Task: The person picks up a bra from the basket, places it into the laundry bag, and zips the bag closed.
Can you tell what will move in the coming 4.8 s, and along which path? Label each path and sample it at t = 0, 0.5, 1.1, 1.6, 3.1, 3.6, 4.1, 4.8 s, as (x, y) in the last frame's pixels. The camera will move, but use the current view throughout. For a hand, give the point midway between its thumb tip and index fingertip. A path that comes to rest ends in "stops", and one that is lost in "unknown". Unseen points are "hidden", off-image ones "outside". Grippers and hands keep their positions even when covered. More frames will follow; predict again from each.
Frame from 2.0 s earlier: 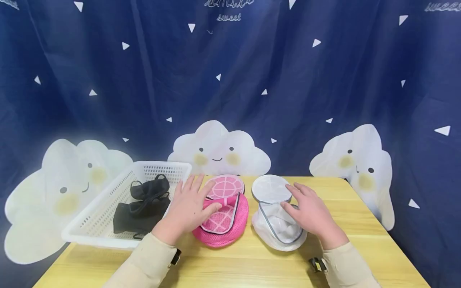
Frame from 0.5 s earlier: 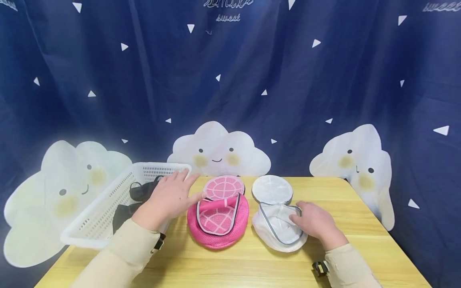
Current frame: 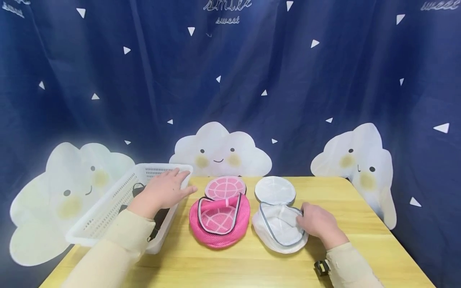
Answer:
black bra: (138, 190) (138, 190) (138, 190) (164, 182) hidden (156, 172) (153, 170) (149, 168)
left hand: (190, 179) (173, 176) (156, 178) (158, 184) unknown

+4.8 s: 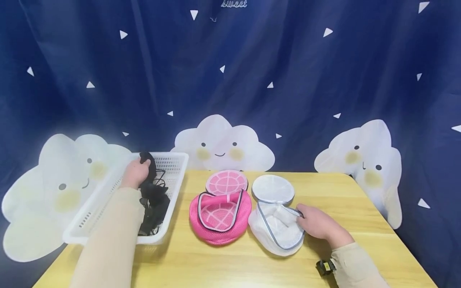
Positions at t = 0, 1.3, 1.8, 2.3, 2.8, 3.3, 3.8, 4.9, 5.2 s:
black bra: (150, 174) (194, 138) (249, 141) (291, 158) (291, 190) (287, 208) (287, 216) (290, 218) (290, 211)
white mesh laundry bag: (276, 224) (277, 224) (278, 226) (280, 230) (282, 236) (280, 238) (279, 239) (282, 237) (285, 237)
left hand: (141, 158) (187, 109) (244, 110) (291, 130) (294, 166) (290, 189) (293, 201) (291, 233) (290, 231)
right hand: (298, 219) (299, 219) (298, 217) (299, 217) (295, 215) (295, 215) (295, 215) (298, 207) (300, 201)

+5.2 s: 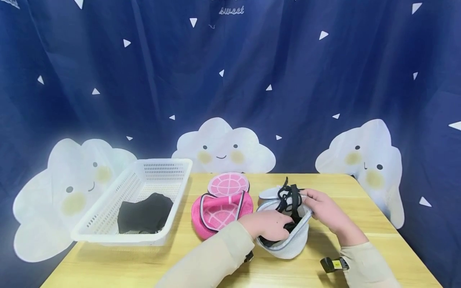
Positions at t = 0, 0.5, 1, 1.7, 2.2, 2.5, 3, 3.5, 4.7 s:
black bra: (290, 211) (288, 214) (278, 223) (281, 228) (282, 228) (280, 224) stops
white mesh laundry bag: (285, 238) (285, 236) (283, 231) (283, 232) (284, 231) (283, 228) stops
left hand: (290, 231) (288, 231) (288, 198) (290, 218) (289, 222) (274, 210) (262, 204) (260, 200) (256, 205)

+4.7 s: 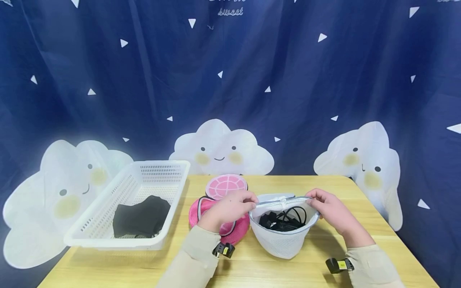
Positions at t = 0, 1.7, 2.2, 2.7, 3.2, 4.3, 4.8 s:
left hand: (255, 207) (263, 202) (261, 197) (260, 195) (263, 195) (262, 197) (260, 201)

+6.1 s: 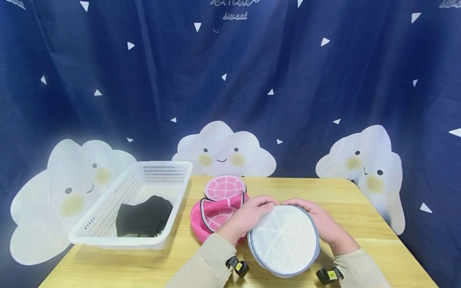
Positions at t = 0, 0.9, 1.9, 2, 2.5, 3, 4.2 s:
white mesh laundry bag: (284, 240) (286, 247) (286, 250) (285, 251) (284, 250) (283, 249) (277, 238)
left hand: (276, 206) (280, 212) (281, 218) (282, 219) (281, 219) (278, 216) (267, 203)

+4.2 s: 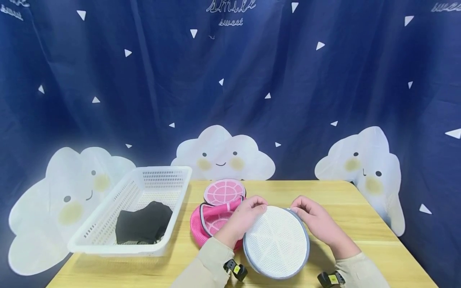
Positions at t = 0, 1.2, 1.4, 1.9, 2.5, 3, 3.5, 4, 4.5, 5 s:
white mesh laundry bag: (277, 242) (283, 248) (282, 250) (279, 247) (277, 243) (275, 234) (275, 223) (277, 221) (285, 224) (291, 229)
left hand: (266, 207) (277, 217) (277, 217) (275, 213) (270, 207) (264, 201) (256, 195) (254, 193) (263, 194) (274, 202)
right hand: (293, 211) (291, 208) (288, 210) (290, 210) (291, 207) (295, 204) (300, 201) (301, 200) (307, 195) (307, 196)

